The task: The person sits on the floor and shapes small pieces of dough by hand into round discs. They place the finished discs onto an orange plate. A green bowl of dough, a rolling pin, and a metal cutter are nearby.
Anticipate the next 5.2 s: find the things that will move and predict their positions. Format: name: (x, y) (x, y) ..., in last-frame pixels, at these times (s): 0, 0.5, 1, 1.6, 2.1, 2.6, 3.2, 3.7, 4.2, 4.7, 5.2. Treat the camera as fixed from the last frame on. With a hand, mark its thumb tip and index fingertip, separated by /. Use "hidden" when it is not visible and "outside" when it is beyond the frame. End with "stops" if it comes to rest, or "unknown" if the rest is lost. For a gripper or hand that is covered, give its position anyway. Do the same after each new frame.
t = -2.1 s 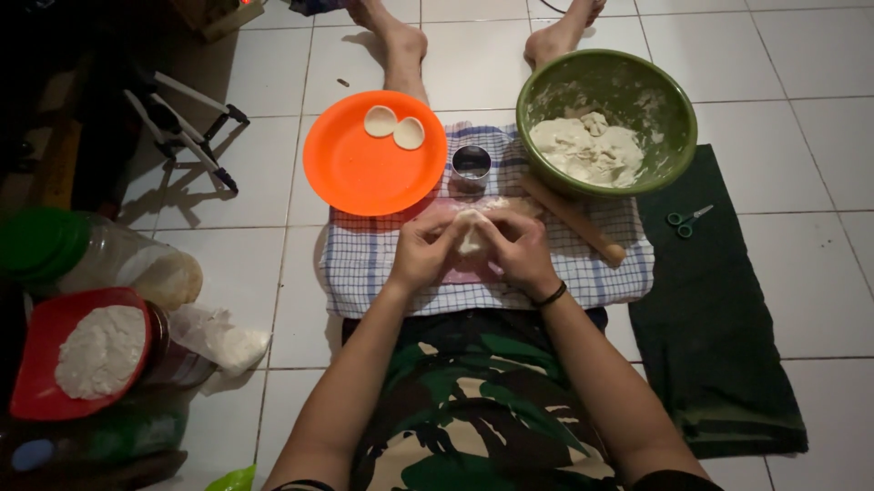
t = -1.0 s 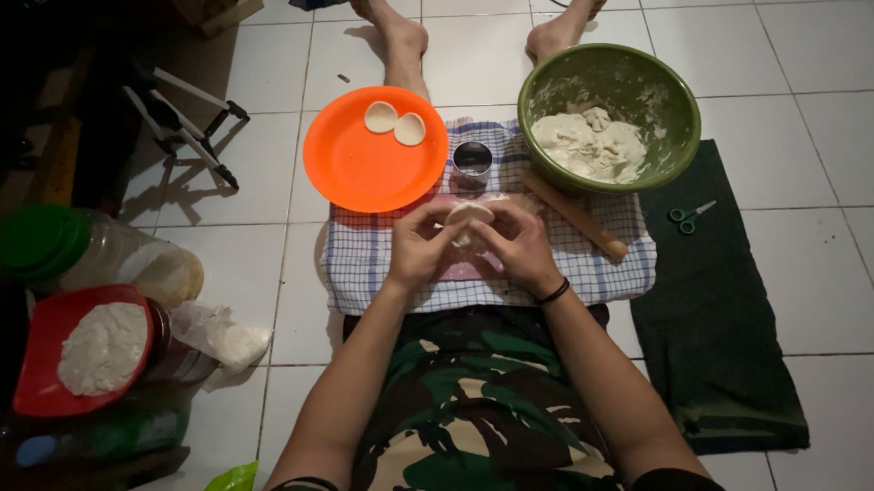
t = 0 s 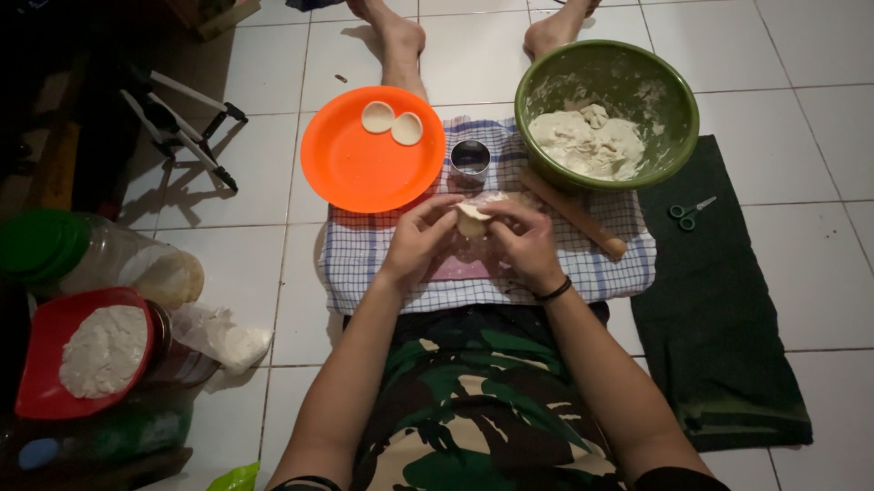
left hand: (461, 211)/(464, 192) (449, 205)/(449, 188) (441, 204)/(442, 191) (457, 217)/(440, 188) (468, 223)/(455, 199) (472, 225)/(462, 203) (462, 210)/(454, 198) (473, 221)/(467, 208) (469, 208)/(466, 202) (471, 214)/(467, 194) (464, 213)/(454, 192)
right hand: (489, 223)/(476, 204) (477, 225)/(466, 221) (474, 229)/(461, 226) (467, 229)/(466, 211) (476, 217)/(472, 205) (485, 206)/(483, 208) (482, 214)/(490, 189) (476, 219)/(479, 197) (470, 226)/(477, 190) (467, 227)/(471, 223) (472, 216)/(474, 204)

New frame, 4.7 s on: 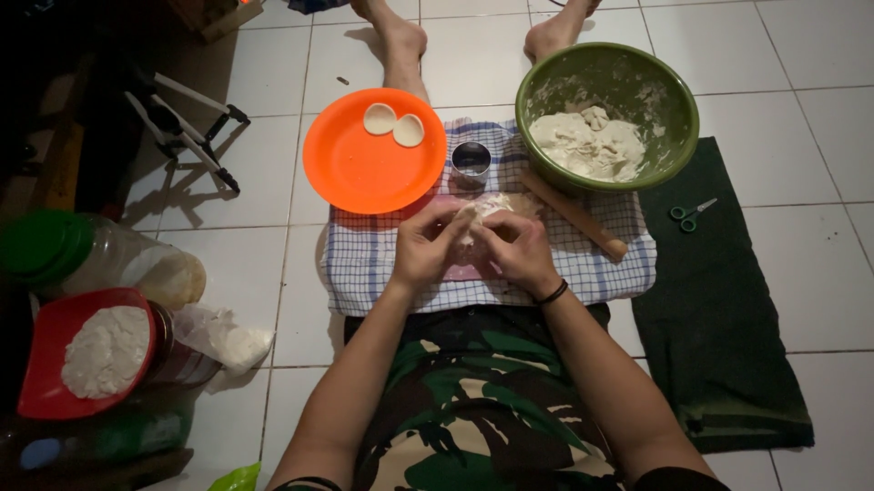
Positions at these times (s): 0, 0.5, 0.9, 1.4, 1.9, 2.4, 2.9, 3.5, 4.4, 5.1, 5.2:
left hand: (473, 216)/(468, 196) (465, 215)/(456, 194) (471, 214)/(468, 197) (456, 202)/(467, 191) (466, 214)/(463, 205) (477, 223)/(474, 200) (471, 211)/(469, 198) (458, 204)/(457, 191) (469, 219)/(467, 203) (469, 217)/(469, 211) (459, 209)/(464, 206)
right hand: (469, 228)/(473, 225) (473, 218)/(476, 206) (472, 218)/(472, 207) (472, 219)/(477, 197) (471, 222)/(478, 195) (459, 231)/(469, 195) (469, 223)/(470, 203) (472, 226)/(477, 190) (468, 231)/(468, 221) stops

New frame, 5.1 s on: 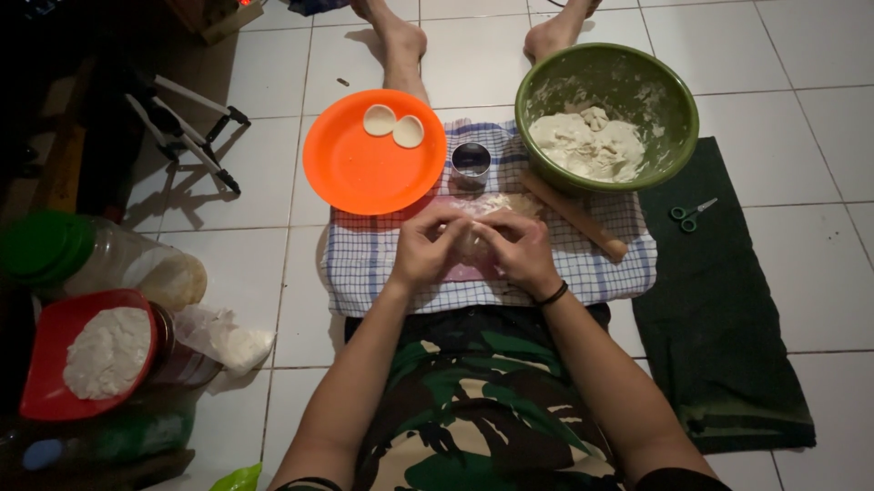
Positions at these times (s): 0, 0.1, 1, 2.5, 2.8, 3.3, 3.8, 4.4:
right hand: (470, 226)/(471, 219) (466, 226)/(469, 218) (462, 236)/(462, 214) (475, 231)/(477, 225) (466, 235)/(465, 230) (465, 229)/(468, 235) (460, 232)/(461, 214) (473, 218)/(469, 201)

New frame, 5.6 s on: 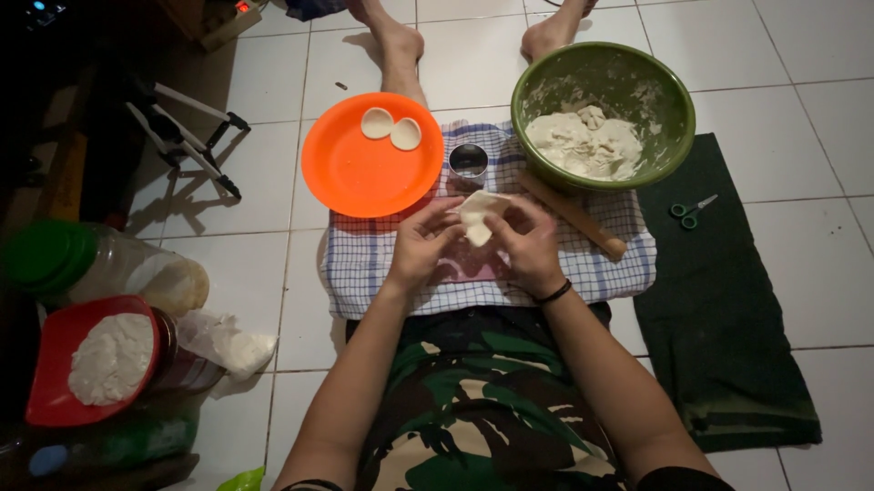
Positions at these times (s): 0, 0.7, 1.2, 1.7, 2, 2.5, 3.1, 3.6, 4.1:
small piece of white dough: (478, 210) (461, 208) (463, 221) (454, 210) (448, 210) (472, 215) stops
left hand: (469, 225)/(462, 195) (459, 212)/(451, 207) (470, 226)/(461, 214) (445, 205)/(458, 196) (435, 203)/(450, 200) (463, 211)/(473, 229) (471, 227)/(481, 232) (477, 230)/(474, 205) (467, 215)/(466, 208)
right hand: (485, 211)/(491, 200) (464, 232)/(473, 179) (464, 241)/(462, 232) (455, 241)/(462, 211) (463, 245)/(456, 221) (477, 223)/(481, 217) (476, 222)/(477, 200) (481, 216)/(484, 219) (471, 222)/(473, 214)

